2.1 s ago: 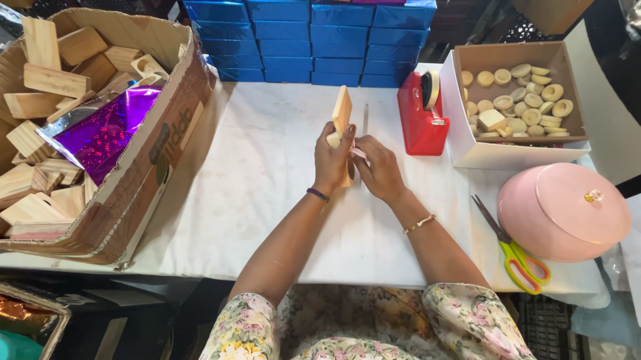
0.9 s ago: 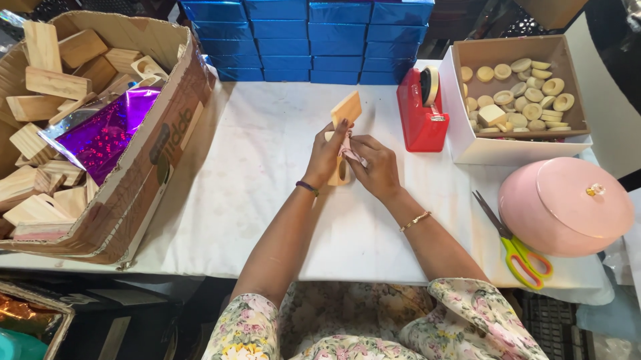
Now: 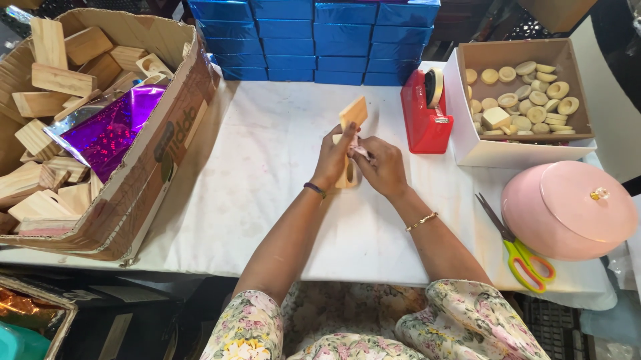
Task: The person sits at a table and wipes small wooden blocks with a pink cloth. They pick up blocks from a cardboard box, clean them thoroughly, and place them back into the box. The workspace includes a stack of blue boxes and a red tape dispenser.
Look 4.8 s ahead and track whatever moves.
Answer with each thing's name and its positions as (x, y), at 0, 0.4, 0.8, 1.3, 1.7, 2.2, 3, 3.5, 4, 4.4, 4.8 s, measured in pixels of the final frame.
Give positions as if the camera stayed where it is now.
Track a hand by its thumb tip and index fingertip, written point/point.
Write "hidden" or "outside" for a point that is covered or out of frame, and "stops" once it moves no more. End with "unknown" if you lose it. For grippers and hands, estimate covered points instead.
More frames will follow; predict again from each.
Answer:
flat wooden slab: (354, 113) (351, 114) (363, 110) (357, 108) (351, 108) (366, 112) (353, 117) (354, 117) (373, 115) (336, 99) (327, 100)
wooden block with holes: (346, 165) (344, 165) (348, 143) (343, 145) (344, 158) (357, 168) (353, 168) (341, 167) (358, 147) (338, 153) (333, 150)
pink cloth: (358, 149) (356, 149) (368, 152) (366, 152) (365, 154) (369, 139) (357, 150) (349, 156) (368, 168) (352, 161) (344, 166)
left hand: (352, 125)/(360, 133) (350, 125)/(356, 135) (369, 137)/(354, 119) (365, 132)/(360, 127) (357, 127)/(359, 129) (350, 123)/(373, 123) (345, 124)/(359, 131) (344, 123)/(357, 134) (380, 142)/(364, 133) (338, 117)/(339, 121) (322, 115)/(335, 120)
right hand: (352, 154)/(356, 146) (350, 154)/(354, 150) (356, 150)/(351, 148) (355, 153)/(354, 146) (357, 151)/(361, 144) (376, 138)/(376, 126) (360, 158)/(357, 143) (360, 162)/(351, 153) (373, 148)/(368, 145) (355, 167)/(349, 159) (348, 168)/(345, 162)

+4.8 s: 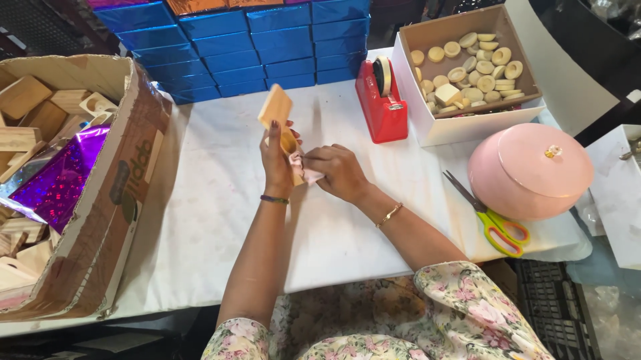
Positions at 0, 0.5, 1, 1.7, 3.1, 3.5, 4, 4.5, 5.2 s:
flat wooden slab: (275, 106) (333, 125) (285, 105) (289, 104) (285, 140) (283, 136) (267, 137) (257, 135) (267, 130)
wooden block with holes: (291, 154) (320, 153) (297, 155) (293, 158) (312, 155) (313, 151) (304, 143) stops
pink cloth: (306, 169) (312, 164) (318, 160) (309, 165) (309, 146) (318, 146) (317, 147) (327, 145) (324, 150)
left hand: (272, 122)/(289, 124) (341, 155)/(324, 132) (298, 125)/(297, 126) (289, 121)/(297, 123) (303, 136)/(314, 123) (304, 128)/(317, 127) (289, 128)/(302, 126) (278, 125)/(295, 124) (289, 125)/(296, 121)
right hand: (310, 169)/(305, 165) (319, 165)/(315, 156) (315, 168)/(310, 157) (314, 172)/(305, 164) (317, 150)/(311, 131) (316, 152)/(318, 131) (324, 149)/(314, 131) (321, 139)/(318, 128) (320, 140)/(317, 132)

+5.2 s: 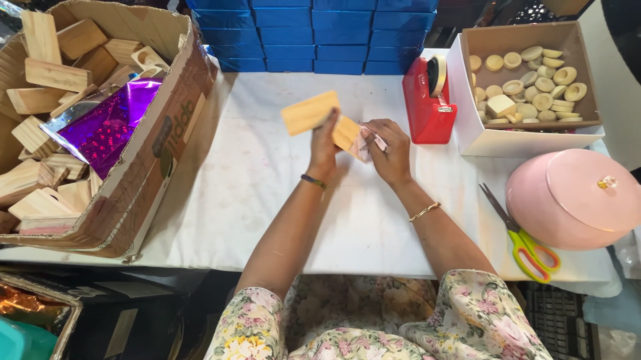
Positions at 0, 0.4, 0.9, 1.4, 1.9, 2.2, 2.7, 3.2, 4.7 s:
flat wooden slab: (311, 113) (299, 110) (311, 109) (327, 117) (327, 113) (311, 107) (335, 124) (308, 121) (324, 121)
wooden block with holes: (346, 133) (341, 131) (345, 132) (358, 145) (353, 136) (344, 132) (343, 131) (342, 129) (348, 137)
left hand: (334, 111)/(340, 109) (324, 107)/(329, 104) (334, 109)/(341, 109) (350, 117)/(358, 120) (349, 117)/(354, 117) (336, 108)/(339, 108) (355, 126)/(369, 120) (333, 113)/(347, 107) (347, 118)/(361, 96)
right hand: (364, 130)/(363, 123) (364, 131)/(363, 122) (362, 133)/(362, 122) (362, 134)/(363, 123) (352, 149)/(358, 122) (357, 141)/(359, 123) (360, 138)/(361, 113) (345, 150)/(355, 110) (344, 152)/(354, 114)

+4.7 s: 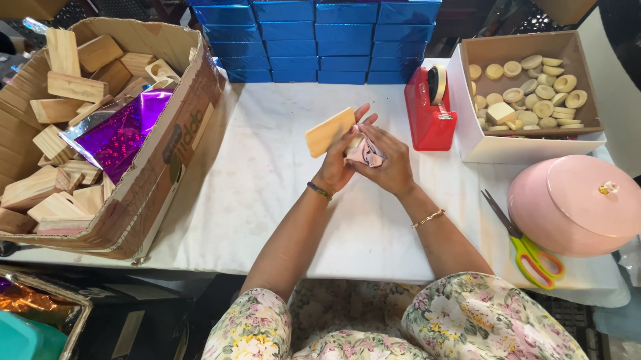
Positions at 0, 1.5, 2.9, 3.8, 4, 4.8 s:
flat wooden slab: (330, 131) (330, 100) (358, 105) (369, 108) (358, 119) (360, 116)
wooden block with holes: (354, 146) (359, 139) (357, 150) (356, 139) (352, 163) (352, 160)
pink cloth: (365, 150) (379, 150) (377, 143) (371, 152) (359, 146) (361, 142)
left hand: (352, 128)/(366, 108) (348, 127)/(352, 117) (365, 134)/(356, 125) (370, 134)/(354, 123) (353, 124)/(359, 136) (349, 121)/(361, 133)
right hand: (349, 161)/(360, 124) (379, 141)/(370, 156) (368, 144)/(367, 134) (369, 146)/(364, 146) (366, 154)/(360, 146) (367, 152)/(356, 144)

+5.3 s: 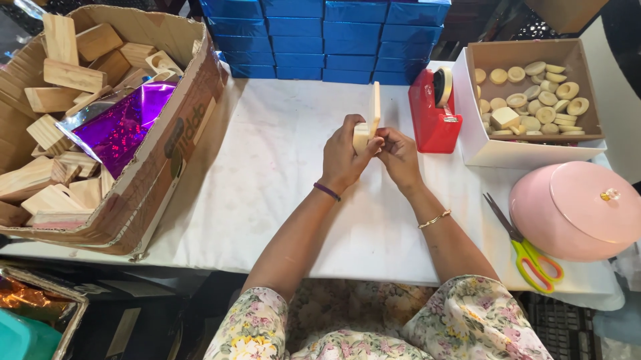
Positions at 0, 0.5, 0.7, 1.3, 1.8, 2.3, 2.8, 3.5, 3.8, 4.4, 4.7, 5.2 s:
flat wooden slab: (376, 108) (366, 114) (366, 118) (367, 114) (363, 114) (365, 110) (373, 111) (375, 110) (381, 123) (346, 108) (354, 105) (338, 101)
wooden block with holes: (362, 138) (353, 159) (351, 158) (355, 155) (353, 160) (353, 155) (360, 140) (362, 141) (365, 163) (343, 155) (348, 149) (339, 152)
pink cloth: (380, 148) (365, 148) (367, 149) (372, 147) (364, 144) (369, 148) (379, 148) (383, 152) (381, 154) (356, 150) (364, 151) (351, 147)
left hand: (383, 138)/(364, 122) (359, 123)/(364, 132) (364, 125)/(365, 134) (371, 129)/(366, 133) (355, 121)/(365, 130) (363, 123)/(366, 126) (378, 133)/(368, 129) (381, 132)/(371, 127) (382, 134)/(379, 146) (338, 112)/(351, 126) (359, 121)/(354, 124) (332, 111)/(344, 118)
right hand: (373, 145)/(372, 135) (370, 151)/(365, 141) (368, 151)/(365, 140) (369, 152)/(366, 139) (367, 152)/(362, 140) (369, 149)/(368, 139) (375, 144)/(369, 147) (373, 148)/(373, 151) (378, 153)/(375, 145) (366, 163)/(363, 149) (358, 164)/(355, 154) (358, 161)/(353, 149)

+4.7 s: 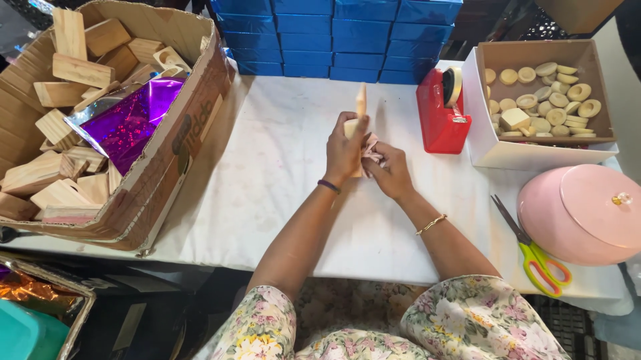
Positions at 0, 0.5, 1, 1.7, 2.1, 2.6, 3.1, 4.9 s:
flat wooden slab: (362, 102) (346, 98) (358, 96) (383, 108) (362, 99) (336, 92) (368, 103) (349, 124)
wooden block with holes: (355, 146) (345, 149) (350, 138) (368, 137) (353, 141) (344, 146) (361, 156) (344, 153)
pink cloth: (371, 149) (358, 144) (363, 155) (365, 155) (366, 154) (364, 146) (376, 132) (357, 140)
left hand: (367, 118)/(361, 122) (340, 108)/(351, 115) (365, 120)/(354, 116) (389, 140)/(369, 118) (368, 121)/(360, 118) (338, 109)/(346, 111) (364, 119)/(370, 123) unknown
right hand: (364, 162)/(362, 151) (364, 159)/(360, 147) (359, 159)/(353, 150) (373, 158)/(366, 149) (365, 164)/(360, 159) (364, 155)/(357, 153) (369, 146)/(367, 137) (358, 148)/(353, 141)

